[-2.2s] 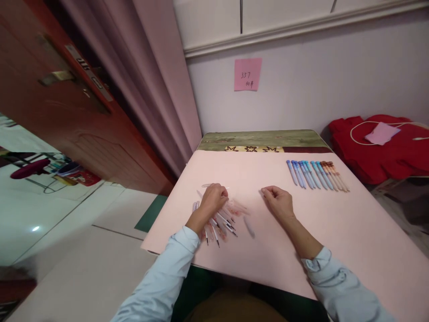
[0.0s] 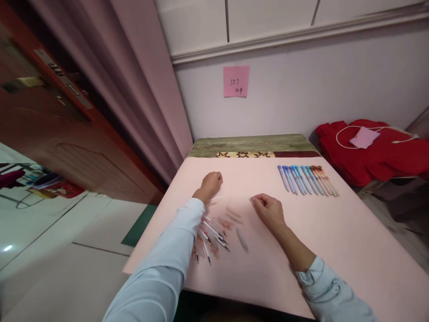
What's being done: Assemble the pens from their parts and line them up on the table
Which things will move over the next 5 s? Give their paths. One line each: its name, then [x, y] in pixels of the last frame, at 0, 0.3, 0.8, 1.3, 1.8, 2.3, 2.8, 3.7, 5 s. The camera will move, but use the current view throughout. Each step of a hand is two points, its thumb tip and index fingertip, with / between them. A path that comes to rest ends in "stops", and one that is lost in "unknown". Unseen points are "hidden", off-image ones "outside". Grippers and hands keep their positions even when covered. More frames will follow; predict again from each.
left hand: [219, 181]/[222, 183] [218, 181]/[221, 181] [208, 177]/[211, 177] [221, 214]/[221, 214] [230, 215]/[231, 218] [233, 214]/[234, 218] [222, 201]/[225, 203] [201, 197]/[202, 198] [177, 227]/[179, 223]
right hand: [254, 198]/[254, 203] [253, 197]/[253, 202] [254, 197]/[253, 202] [254, 200]/[254, 203] [244, 217]/[245, 217] [246, 214]/[245, 214] [244, 215]/[244, 213] [243, 217]/[243, 211] [248, 197]/[252, 196]

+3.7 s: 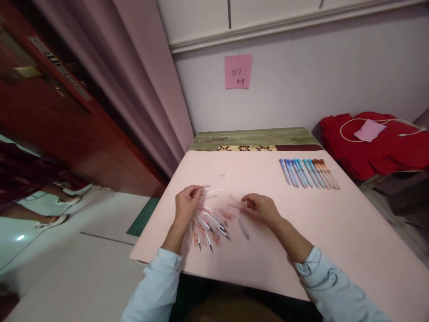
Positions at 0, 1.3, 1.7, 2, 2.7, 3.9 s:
white pen refill: [213, 191] [213, 191] [213, 191] [211, 193] [234, 181] [250, 180]
left hand: [202, 189]/[203, 190] [179, 217]/[180, 214] [178, 218]/[180, 215] [179, 217]/[181, 214] [179, 218]/[182, 216] [208, 191]/[210, 191]
right hand: [243, 209]/[244, 203] [248, 189]/[253, 189] [228, 202]/[233, 205] [222, 191]/[221, 189] [240, 188]/[238, 190] [251, 189]/[251, 190]

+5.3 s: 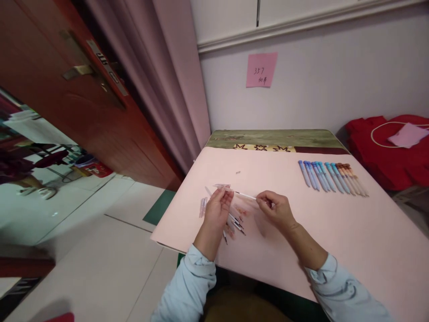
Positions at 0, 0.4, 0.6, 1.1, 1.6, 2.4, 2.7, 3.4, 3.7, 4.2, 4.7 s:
white pen refill: [247, 196] [249, 196] [249, 195] [250, 195] [251, 196] [261, 186] [267, 179] [255, 184] [252, 188] [250, 192] [248, 193]
gray pen barrel with clip: [221, 185] [221, 185] [221, 185] [221, 185] [221, 185] [221, 185] [222, 184] [230, 184] [232, 190] stops
translucent pink pen grip section: [226, 191] [229, 192] [228, 191] [227, 192] [238, 197] [255, 197] [266, 195] [268, 189] [266, 192] [264, 196] [261, 197]
left hand: [224, 188]/[223, 188] [228, 189]/[226, 189] [228, 190]/[225, 190] [226, 190]/[223, 191] [241, 196]/[237, 197] [254, 198]/[254, 199] [219, 187]/[221, 180] [227, 187]/[228, 186] [230, 192]/[231, 192] [229, 194]/[230, 193] [235, 186]/[234, 188]
right hand: [259, 200]/[258, 204] [260, 199]/[259, 202] [262, 197]/[261, 201] [263, 197]/[263, 201] [259, 198]/[259, 201] [260, 195]/[260, 196] [267, 189]/[267, 191] [264, 191]/[262, 189] [263, 193]/[260, 192] [261, 196]/[259, 196] [256, 199]/[258, 193]

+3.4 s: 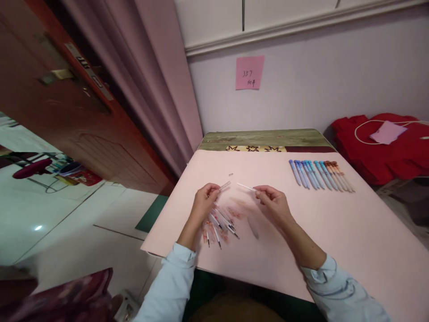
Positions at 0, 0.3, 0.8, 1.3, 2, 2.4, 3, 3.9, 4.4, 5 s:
white pen refill: [247, 187] [244, 191] [242, 195] [240, 196] hidden hidden hidden hidden hidden hidden
gray pen barrel with clip: [223, 187] [225, 193] [226, 196] [227, 193] [228, 194] [225, 194] [226, 194] [226, 195] [226, 194] [265, 192]
translucent pink pen grip section: [259, 191] [258, 194] [256, 198] [253, 200] [248, 202] [246, 202] [246, 203] [245, 205] [242, 204] [278, 213]
left hand: [219, 191]/[220, 190] [222, 196]/[224, 195] [222, 198]/[222, 197] [227, 189]/[226, 192] [235, 193]/[235, 195] [231, 192]/[230, 194] [233, 193]/[232, 196] [234, 194]/[233, 198] [235, 195]/[234, 198] [238, 197]/[234, 192]
right hand: [256, 193]/[254, 191] [255, 195]/[253, 194] [254, 199]/[251, 198] [248, 201]/[250, 196] [250, 199]/[250, 205] [250, 199]/[250, 206] [244, 205]/[247, 202] [244, 204]/[248, 207] [245, 203]/[246, 215] [278, 215]/[279, 215]

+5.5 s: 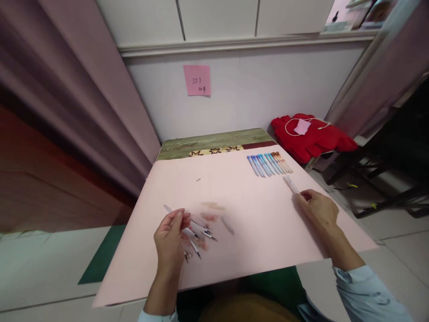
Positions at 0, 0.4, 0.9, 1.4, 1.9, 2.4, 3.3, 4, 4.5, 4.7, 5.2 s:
gray pen barrel with clip: [168, 209] [168, 209] [168, 209] [168, 209] [169, 212] [166, 199] [168, 213] [183, 211] [182, 210] [180, 210] [187, 208]
white pen refill: hidden hidden hidden hidden hidden hidden [204, 226] [209, 215] [224, 205] [224, 199] [214, 207]
left hand: [182, 212]/[182, 211] [157, 219]/[157, 218] [150, 227]/[150, 225] [172, 221]/[172, 229] [173, 206]/[167, 217] [167, 194]/[168, 202] [168, 209]/[170, 209] [186, 209]/[185, 209] [184, 209]/[185, 207] [182, 209]/[182, 208] [189, 207]/[189, 207]
right hand: [299, 196]/[301, 197] [294, 195]/[300, 195] [225, 196]/[226, 198] [227, 197]/[229, 200] [226, 200]/[226, 203] [225, 200]/[226, 203] [217, 229]/[218, 228] [219, 209]/[221, 210] [226, 198]/[225, 197] [225, 201]/[222, 201] [221, 208]/[219, 209]

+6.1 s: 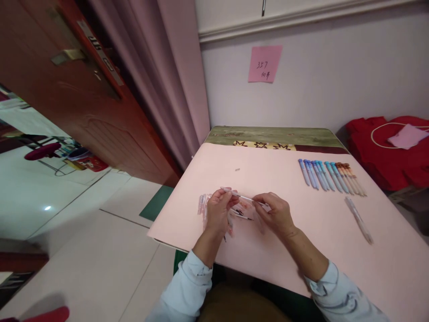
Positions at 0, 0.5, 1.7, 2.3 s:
gray pen barrel with clip: [229, 191] [244, 200] [203, 188] [214, 189]
white pen refill: [250, 199] [259, 203] [206, 187] [221, 189]
translucent pink pen grip section: hidden hidden [250, 199] [259, 192]
left hand: [232, 191]/[231, 191] [247, 198]/[245, 200] [199, 189]/[202, 188] [213, 189]/[215, 190]
right hand: [256, 202]/[254, 202] [256, 206]/[259, 190] [258, 202]/[257, 202] [260, 196]/[257, 198]

